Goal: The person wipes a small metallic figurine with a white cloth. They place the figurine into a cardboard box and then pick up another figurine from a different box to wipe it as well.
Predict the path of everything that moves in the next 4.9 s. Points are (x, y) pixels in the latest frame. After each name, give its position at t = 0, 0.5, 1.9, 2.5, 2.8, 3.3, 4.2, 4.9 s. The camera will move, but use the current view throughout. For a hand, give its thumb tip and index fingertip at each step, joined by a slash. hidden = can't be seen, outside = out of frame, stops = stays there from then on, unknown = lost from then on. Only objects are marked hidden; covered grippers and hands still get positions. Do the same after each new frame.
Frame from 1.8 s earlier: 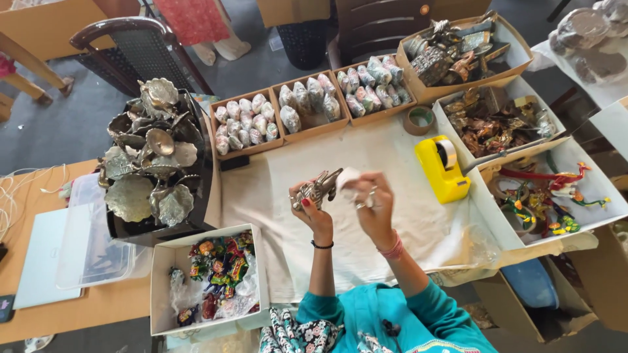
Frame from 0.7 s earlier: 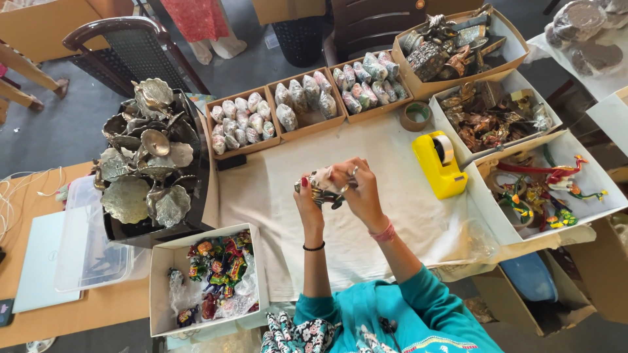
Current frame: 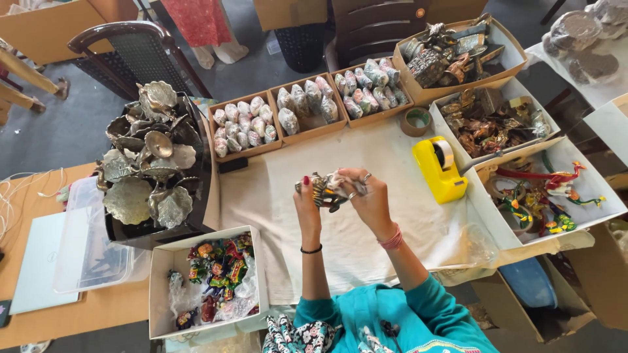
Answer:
small metallic swan figurine: (325, 192) (322, 190) (319, 185) (323, 178) (325, 176) (322, 183) (315, 184) (319, 187)
white cloth: (342, 183) (340, 183) (348, 177) (340, 180) (345, 176) (333, 197) (330, 206) (337, 184)
left hand: (304, 179)/(319, 181) (301, 181)/(317, 178) (287, 185)/(312, 168) (298, 182)/(324, 172) (291, 183)/(329, 166) (293, 183)/(320, 167) (287, 187)/(306, 172) (298, 196)/(311, 175)
right hand: (344, 181)/(340, 173) (340, 179)/(351, 158) (353, 172)/(357, 166) (334, 194)/(322, 188) (343, 188)/(332, 175) (336, 216)/(317, 207) (337, 213)/(325, 196) (336, 189)/(339, 174)

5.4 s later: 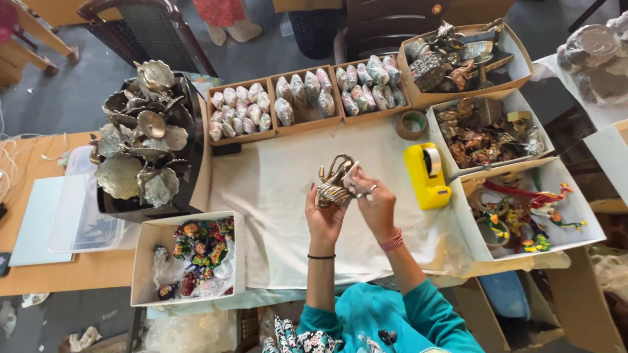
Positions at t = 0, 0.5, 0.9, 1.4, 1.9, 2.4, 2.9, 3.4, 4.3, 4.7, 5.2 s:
small metallic swan figurine: (335, 183) (336, 191) (319, 191) (312, 186) (310, 182) (305, 168) (309, 173) (306, 171) (294, 175) (295, 175) (298, 173)
white cloth: (353, 178) (352, 189) (331, 179) (321, 175) (317, 173) (309, 179) (314, 186) (308, 189) (305, 177) (312, 182) (310, 184)
left hand: (311, 187)/(331, 177) (324, 191)/(331, 190) (302, 186)/(311, 189) (294, 175)/(308, 182) (293, 170)/(305, 180) (289, 172)/(297, 177) (295, 173)/(298, 179) (289, 172)/(294, 180) (280, 172)/(285, 173) (283, 171)/(288, 171) (287, 171)/(290, 175)
right hand: (356, 187)/(354, 175) (357, 194)/(357, 186) (335, 181)/(331, 175) (331, 177)/(328, 170) (331, 172)/(328, 164) (310, 191)/(311, 181) (314, 193)/(313, 185) (313, 193)/(311, 183) (316, 192)/(309, 185) (320, 190)/(321, 181) (316, 192)/(315, 182)

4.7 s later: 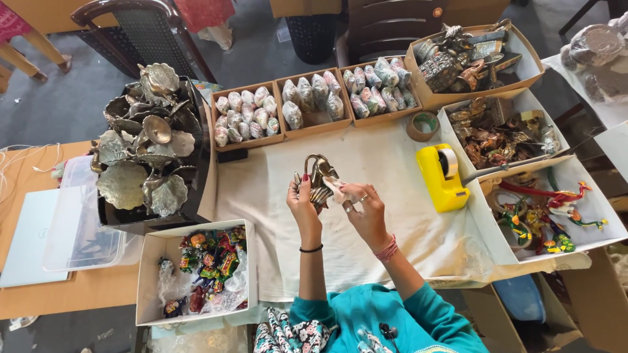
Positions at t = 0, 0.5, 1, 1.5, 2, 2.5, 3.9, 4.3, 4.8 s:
small metallic swan figurine: (317, 182) (321, 181) (317, 183) (315, 182) (330, 181) (333, 181) stops
white cloth: (336, 189) (335, 192) (335, 184) (340, 188) (352, 179) (354, 180) (327, 193) (330, 194) (353, 183)
left hand: (305, 179)/(309, 179) (309, 179)/(311, 183) (302, 181)/(305, 181) (299, 180)/(309, 179) (315, 179)/(327, 184) (315, 182)/(325, 180) (311, 183)/(323, 167) (317, 186)/(327, 171) (306, 182)/(314, 177)
right hand: (344, 198)/(346, 188) (341, 200)/(341, 190) (345, 196)/(348, 185) (352, 197)/(353, 190) (355, 185)/(354, 178) (352, 190)/(352, 188) (333, 220)/(328, 197) (328, 227)/(325, 203) (353, 204)/(358, 180)

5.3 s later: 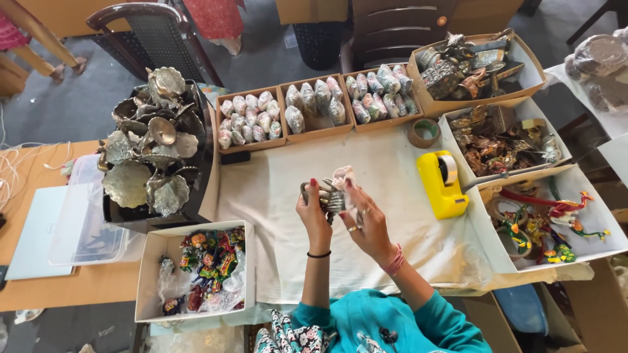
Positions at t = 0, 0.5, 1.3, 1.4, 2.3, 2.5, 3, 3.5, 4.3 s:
small metallic swan figurine: (326, 198) (332, 198) (323, 186) (325, 187) (314, 188) (308, 188) (318, 189) (331, 192) (332, 192)
white cloth: (342, 178) (348, 172) (337, 166) (341, 168) (333, 174) (332, 185) (333, 184) (349, 185) (344, 179)
left hand: (311, 182)/(319, 193) (314, 189)/(329, 188) (308, 180)/(315, 174) (310, 178)/(319, 174) (296, 182)/(308, 178) (288, 181)/(304, 176) (302, 182)/(315, 179) (307, 187)/(323, 181) (311, 186)/(325, 181)
right hand: (344, 210)/(346, 187) (354, 198)/(352, 176) (339, 201)/(335, 176) (338, 202)/(335, 177) (326, 201)/(327, 173) (335, 211)/(323, 192) (333, 210)/(320, 195) (356, 189)/(351, 172) (350, 184)/(343, 169)

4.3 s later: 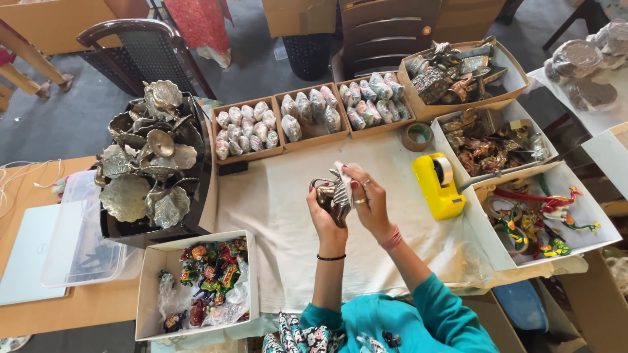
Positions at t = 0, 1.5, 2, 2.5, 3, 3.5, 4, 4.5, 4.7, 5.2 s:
small metallic swan figurine: (333, 195) (333, 191) (319, 192) (327, 192) (341, 187) (336, 195) (350, 202) (338, 189) (332, 183) (330, 181)
white cloth: (345, 180) (353, 186) (339, 196) (337, 216) (347, 217) (336, 231) (371, 234) (386, 184) (349, 200) (337, 193)
left hand: (311, 190)/(325, 185) (315, 198)/(326, 184) (301, 200)/(312, 185) (315, 195)/(328, 178) (321, 194)/(324, 199) (315, 196)/(325, 178) (334, 196)/(334, 175) (323, 182)/(332, 170) (320, 181)/(331, 174) (315, 183)/(318, 172)
right hand: (351, 185)/(344, 171) (352, 200)/(351, 186) (345, 216)/(344, 203) (342, 207)/(338, 216) (359, 202)/(350, 211) (349, 212)/(343, 227) (377, 210)/(363, 228) (397, 178)/(391, 177) (350, 210)/(350, 193) (335, 211)/(334, 208)

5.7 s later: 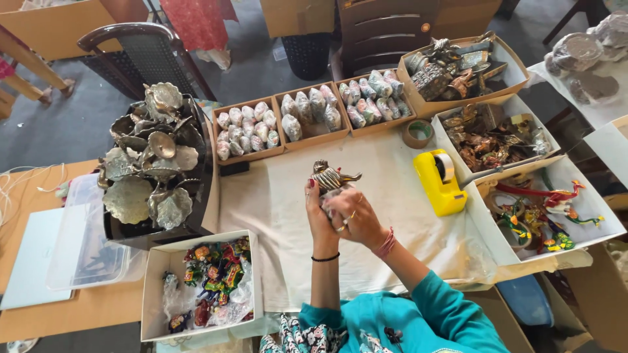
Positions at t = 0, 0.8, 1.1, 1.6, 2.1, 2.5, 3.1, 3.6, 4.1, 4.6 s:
small metallic swan figurine: (330, 182) (326, 187) (320, 188) (321, 186) (338, 190) (334, 200) (315, 191) (316, 190) (311, 191) (324, 191)
white cloth: (332, 201) (341, 197) (337, 193) (343, 185) (356, 212) (349, 218) (328, 172) (328, 161) (327, 179) (369, 197)
left hand: (312, 182)/(320, 172) (302, 190)/(324, 171) (297, 191)/(317, 171) (303, 195)/(316, 169) (310, 202)/(309, 167) (303, 190)/(327, 185) (303, 185)/(323, 174) (299, 187)/(316, 173) (291, 189)/(313, 172) (291, 185)/(323, 178)
right hand: (333, 210)/(329, 203) (342, 195)/(345, 185) (339, 202)/(345, 183) (338, 197)/(339, 180) (365, 184)/(351, 184) (355, 193)/(344, 210) (334, 198)/(327, 180) (326, 205)/(323, 174) (344, 189)/(342, 168) (380, 169)/(383, 180)

